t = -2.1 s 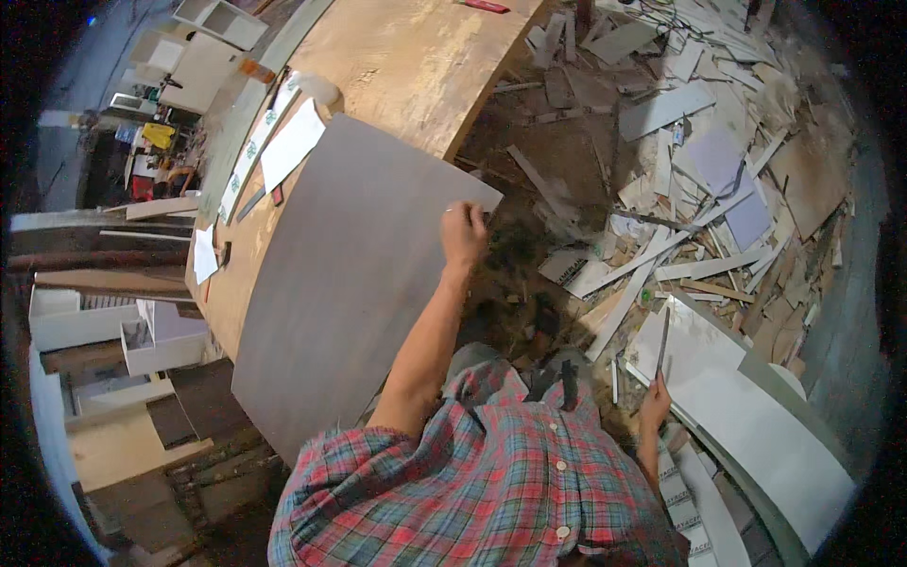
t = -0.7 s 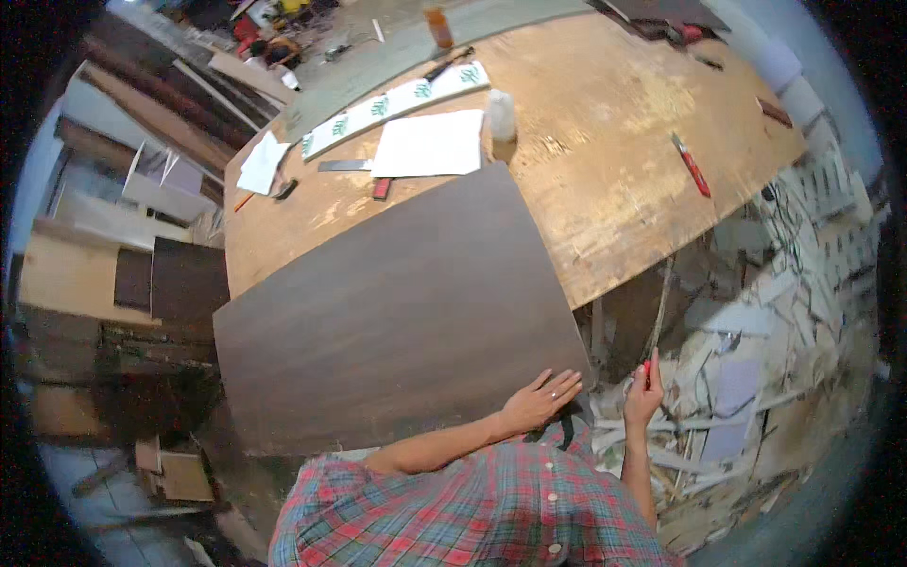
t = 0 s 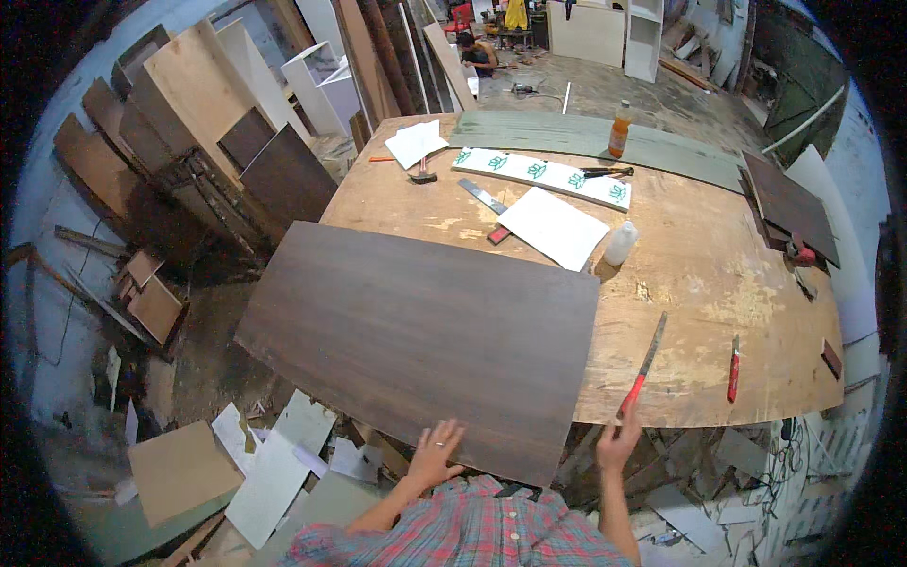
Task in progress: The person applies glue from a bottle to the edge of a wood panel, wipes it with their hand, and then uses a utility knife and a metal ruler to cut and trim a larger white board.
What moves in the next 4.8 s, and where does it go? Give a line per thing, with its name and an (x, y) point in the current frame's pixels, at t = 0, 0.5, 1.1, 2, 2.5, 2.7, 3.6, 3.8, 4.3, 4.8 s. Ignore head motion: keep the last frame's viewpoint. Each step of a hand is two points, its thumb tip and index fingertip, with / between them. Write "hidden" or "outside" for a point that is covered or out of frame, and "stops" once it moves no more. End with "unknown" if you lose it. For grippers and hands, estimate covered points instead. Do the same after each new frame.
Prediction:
large panel with dark wood face and white printed back: (422, 340) (445, 337) (445, 341) (433, 350) (437, 342) stops
translucent white plastic bottle: (621, 244) (621, 244) (621, 244) (621, 244) (621, 244) (621, 244) (654, 286) (669, 379) (687, 411) (681, 412)
small brownish rag: (605, 269) (605, 269) (605, 269) (605, 269) (605, 269) (608, 278) (694, 310) (719, 342) (722, 383) (717, 382)
left hand: (460, 466)/(458, 430) (380, 423)/(368, 416) (378, 408)/(376, 419) (397, 429)/(372, 435) (519, 323)/(503, 311) (576, 270)/(559, 252) (669, 304)/(641, 279) (681, 390)/(655, 361) (688, 432)/(675, 399) (673, 434)/(666, 403)
right hand: (610, 425)/(630, 404) (536, 471)/(537, 466) (539, 471)/(542, 467) (631, 446)/(628, 439) (646, 334)/(643, 328) (606, 291)/(609, 289) (686, 312)/(691, 316) (706, 341)/(704, 339) (704, 383)/(697, 383) (692, 394)/(685, 390)

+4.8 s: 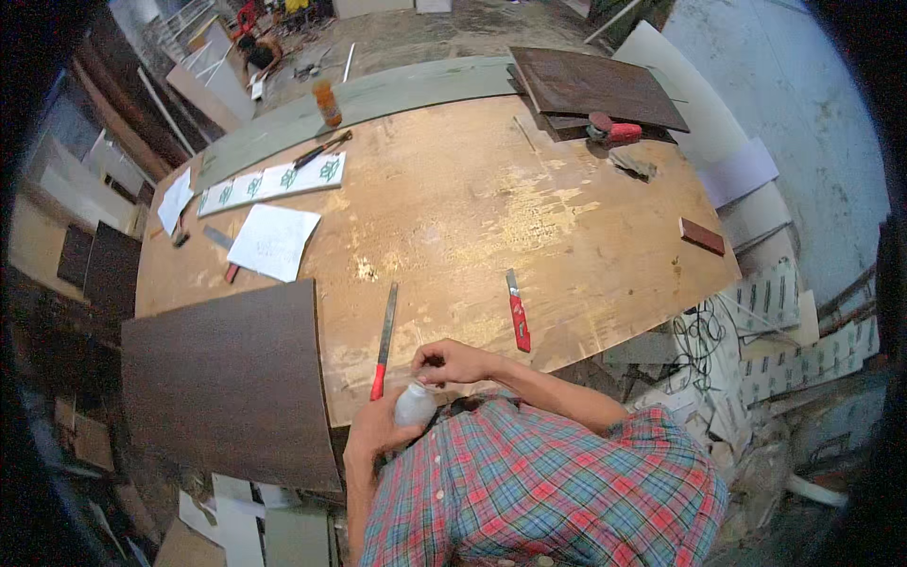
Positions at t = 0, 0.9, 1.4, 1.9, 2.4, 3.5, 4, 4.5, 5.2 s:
translucent white plastic bottle: (414, 407) (428, 390) (451, 298) stops
small brownish rag: (427, 373) (468, 359) (467, 290) (487, 376) (428, 417) (324, 418) hidden hidden hidden
left hand: (420, 429)/(407, 393) (441, 404)/(418, 381) (464, 315)/(450, 279) (449, 333)/(425, 311) (369, 470)/(359, 464) (367, 543)/(374, 541) (375, 543)/(383, 543) (363, 535)/(366, 532) outside/(422, 566)
right hand: (420, 383)/(416, 378) (463, 362)/(458, 366) (470, 290)/(460, 287) (479, 374)/(473, 374) (434, 403)/(431, 405) (346, 409)/(325, 394) (350, 411)/(330, 390) (361, 472)/(335, 459) (331, 485)/(310, 470)

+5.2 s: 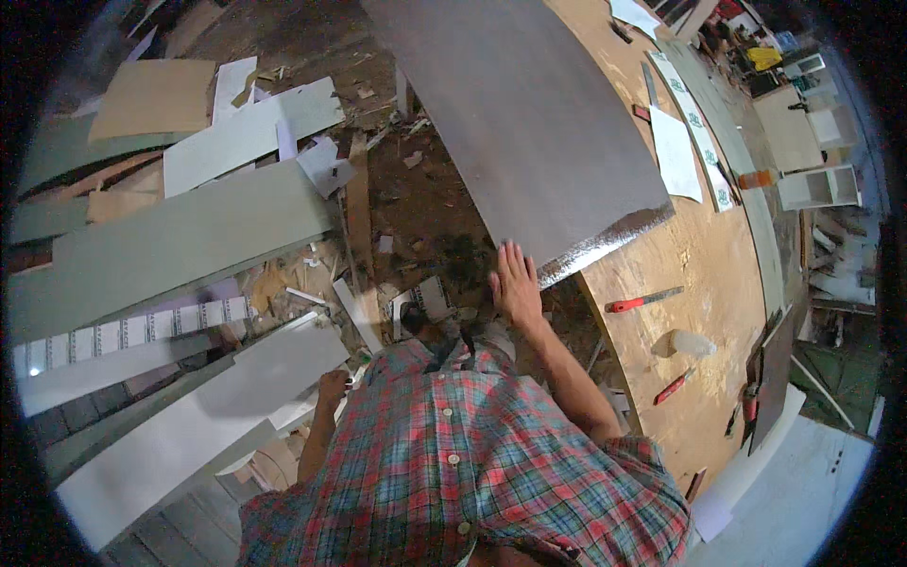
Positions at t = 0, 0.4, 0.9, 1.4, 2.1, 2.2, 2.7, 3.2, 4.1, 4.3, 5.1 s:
left hand: (345, 373)/(348, 376) (339, 357)/(344, 360) (321, 312)/(325, 321) (312, 204)/(311, 211) (280, 161)/(284, 169) (274, 138)/(278, 146) (255, 134)/(254, 144) (265, 96)/(263, 104) (321, 67)/(317, 75) (314, 66)/(308, 74) (278, 83)/(274, 92)
right hand: (492, 273)/(501, 243) (490, 272)/(498, 243) (425, 173)/(438, 143) (415, 135)/(416, 105) unknown

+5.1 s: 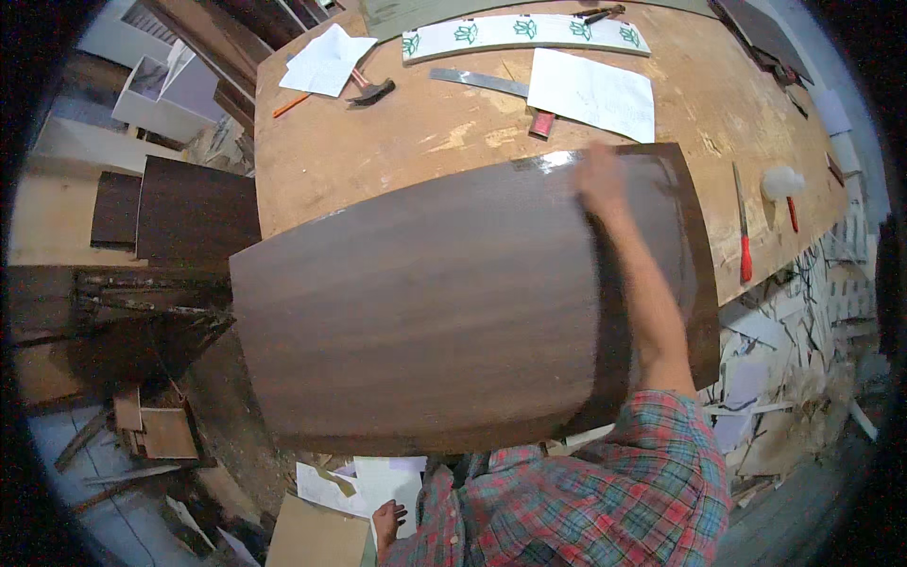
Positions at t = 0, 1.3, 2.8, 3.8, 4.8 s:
left hand: (395, 502)/(399, 502) (383, 495)/(393, 497) (414, 516)/(420, 517) (403, 493)/(411, 494) (380, 471)/(385, 473)
right hand: (579, 167)/(592, 153) (250, 262)/(247, 238) (367, 230)/(363, 204) (359, 223)/(350, 203) (405, 220)/(408, 187)

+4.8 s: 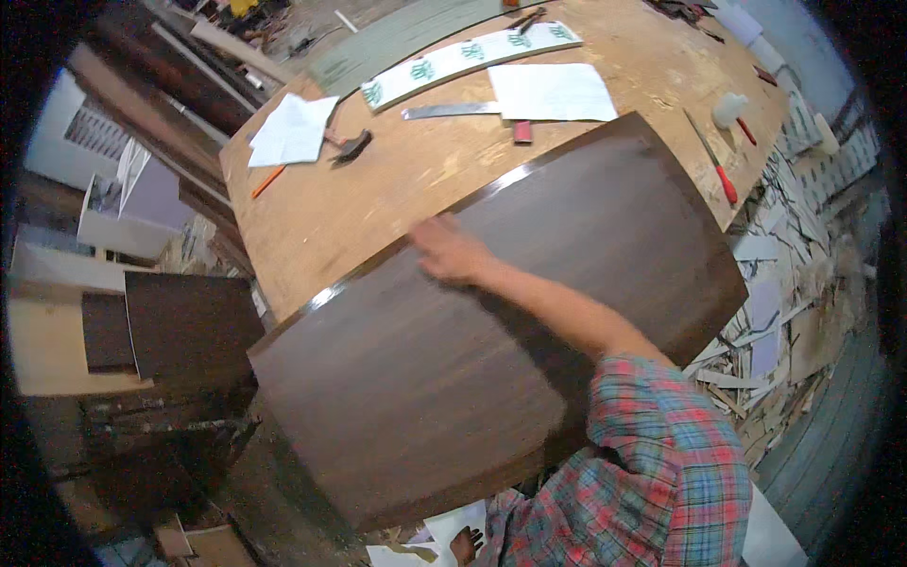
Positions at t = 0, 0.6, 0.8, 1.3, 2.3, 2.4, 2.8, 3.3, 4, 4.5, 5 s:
large panel with dark wood face and white printed back: (503, 326) (503, 326) (503, 326) (503, 326) (485, 296) (484, 292) (495, 300) (500, 288) (511, 295) (520, 299) (524, 304)
small brownish rag: hidden hidden hidden hidden (447, 484) (488, 467) (633, 374) (721, 297) (734, 275) (736, 269) (675, 103)
left hand: (466, 521)/(471, 522) (462, 533)/(466, 534) (493, 531)/(498, 534) (452, 510)/(450, 500) (385, 499)/(392, 485) (380, 497)/(385, 482) (416, 485)/(424, 473) (418, 473)/(420, 457) unknown
right hand: (428, 259)/(421, 227) (619, 125)/(627, 118) (605, 140)/(612, 125) (357, 399)/(332, 390) (481, 486)/(449, 483) (522, 470)/(492, 462) (626, 400)/(630, 373) (700, 331)/(716, 298) (723, 293)/(725, 272) (733, 275)/(728, 266) (732, 224)/(731, 195)

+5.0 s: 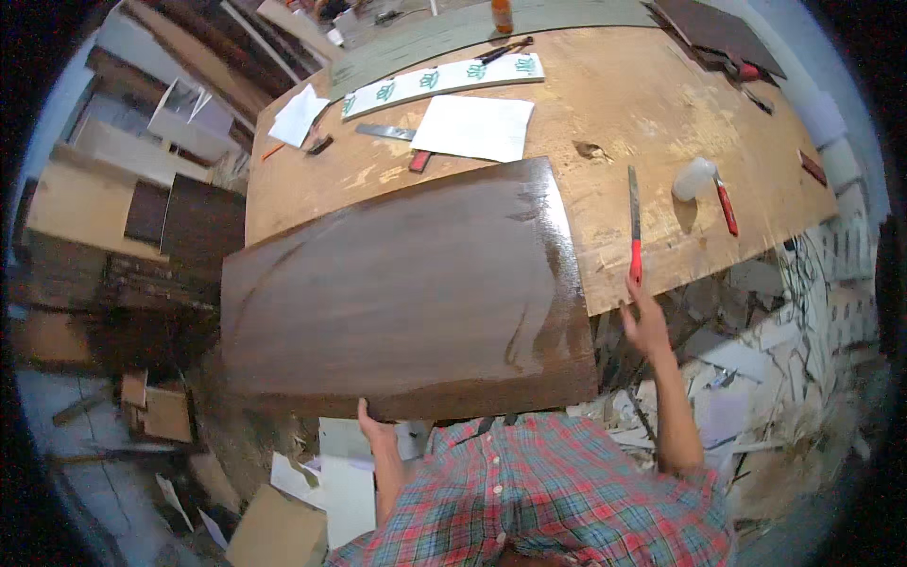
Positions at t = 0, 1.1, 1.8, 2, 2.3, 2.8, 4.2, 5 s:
large panel with dark wood face and white printed back: (411, 298) (305, 193) (297, 185) (297, 184) (309, 264) (329, 274) (407, 302) (431, 284)
small gray sandpaper square: hidden hidden hidden hidden hidden (557, 124) (557, 124) (481, 166)
left hand: (355, 396)/(364, 388) (173, 256)/(184, 256) (177, 226)/(183, 232) (177, 228)/(185, 235) (189, 257)/(195, 269) (199, 262)/(208, 282) (237, 273)/(230, 275) (483, 172)/(474, 168)
right hand: (623, 307)/(632, 273) (612, 96)/(612, 90) (568, 94)/(588, 107) (573, 108)/(594, 123) (567, 130)/(588, 145) (574, 146)/(597, 179) (563, 208)/(588, 222) (640, 279)/(650, 274)

